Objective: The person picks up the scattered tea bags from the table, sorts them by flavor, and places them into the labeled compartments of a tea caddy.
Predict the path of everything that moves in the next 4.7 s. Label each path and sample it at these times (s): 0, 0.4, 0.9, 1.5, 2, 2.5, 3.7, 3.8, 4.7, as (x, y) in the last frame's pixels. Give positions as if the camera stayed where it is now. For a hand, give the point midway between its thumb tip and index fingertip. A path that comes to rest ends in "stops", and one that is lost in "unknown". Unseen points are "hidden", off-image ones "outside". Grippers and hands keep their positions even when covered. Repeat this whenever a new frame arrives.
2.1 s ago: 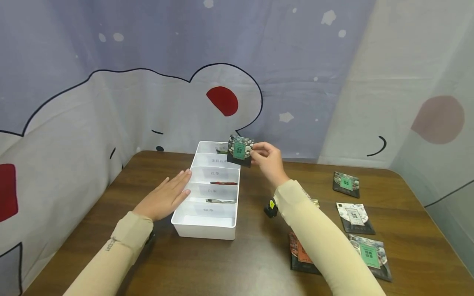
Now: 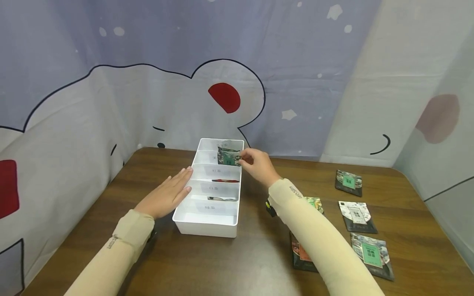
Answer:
yellow-green patterned tea bag with bright green label: (315, 204) (315, 204) (315, 204) (315, 204) (315, 204) (315, 204) (309, 212) (309, 213) (304, 211)
right hand: (237, 160) (237, 164) (244, 162) (270, 165) (288, 179) (302, 189) (311, 204) (311, 204) (308, 198)

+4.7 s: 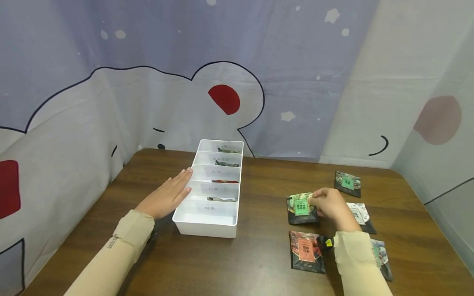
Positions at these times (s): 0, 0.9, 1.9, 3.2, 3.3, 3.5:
yellow-green patterned tea bag with bright green label: (301, 208) (293, 192) (276, 159) (246, 140) (244, 139) (238, 138)
right hand: (307, 198) (300, 184) (284, 158) (253, 136) (250, 136) (246, 135)

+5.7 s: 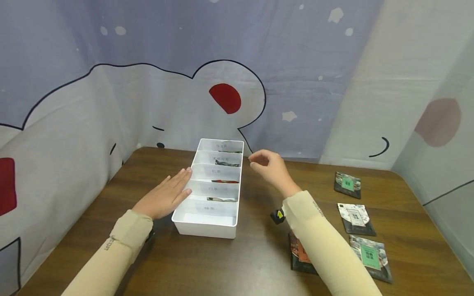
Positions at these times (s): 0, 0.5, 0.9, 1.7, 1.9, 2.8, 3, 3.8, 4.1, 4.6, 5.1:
red and black tea bag: (301, 254) (301, 254) (301, 254) (306, 252) (305, 252) (301, 252) (296, 246) (288, 218) (288, 212) (276, 193) (267, 177)
right hand: (248, 161) (263, 184) (278, 203) (301, 239) (303, 240) (307, 243) (303, 238) (295, 210) (295, 201) (288, 186) (278, 172)

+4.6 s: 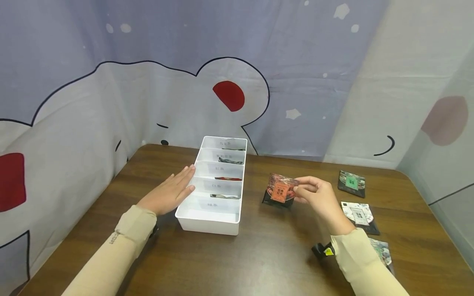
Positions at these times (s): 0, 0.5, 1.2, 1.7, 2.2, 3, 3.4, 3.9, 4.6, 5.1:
red and black tea bag: (279, 191) (270, 175) (248, 155) (232, 160) (230, 170) (229, 178) stops
right hand: (291, 184) (281, 170) (261, 152) (244, 156) (240, 166) (242, 174) (253, 171) (284, 166) (324, 165) (345, 170)

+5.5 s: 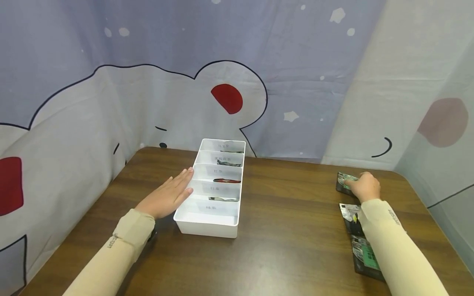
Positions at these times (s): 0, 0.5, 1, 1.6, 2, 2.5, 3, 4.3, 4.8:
gray patterned tea bag with green label: (346, 183) (347, 184) (350, 185) (348, 185) (342, 182) (326, 179) (307, 175) (253, 181) (232, 191)
right hand: (348, 179) (350, 186) (355, 184) (352, 182) (347, 180) (330, 179) (314, 177) (265, 180) (245, 188)

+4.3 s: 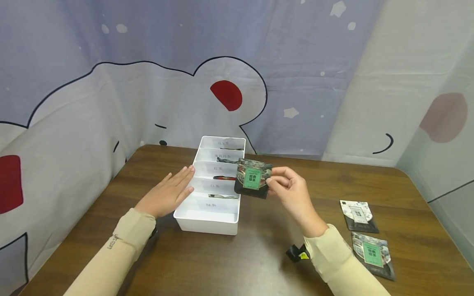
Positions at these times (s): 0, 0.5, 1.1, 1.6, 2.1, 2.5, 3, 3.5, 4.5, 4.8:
gray patterned tea bag with green label: (253, 178) (232, 188) (220, 199) (217, 213) (217, 219) stops
right hand: (265, 177) (244, 185) (231, 197) (231, 210) (232, 216) (241, 205) (263, 194) (294, 186) (340, 189) (349, 194)

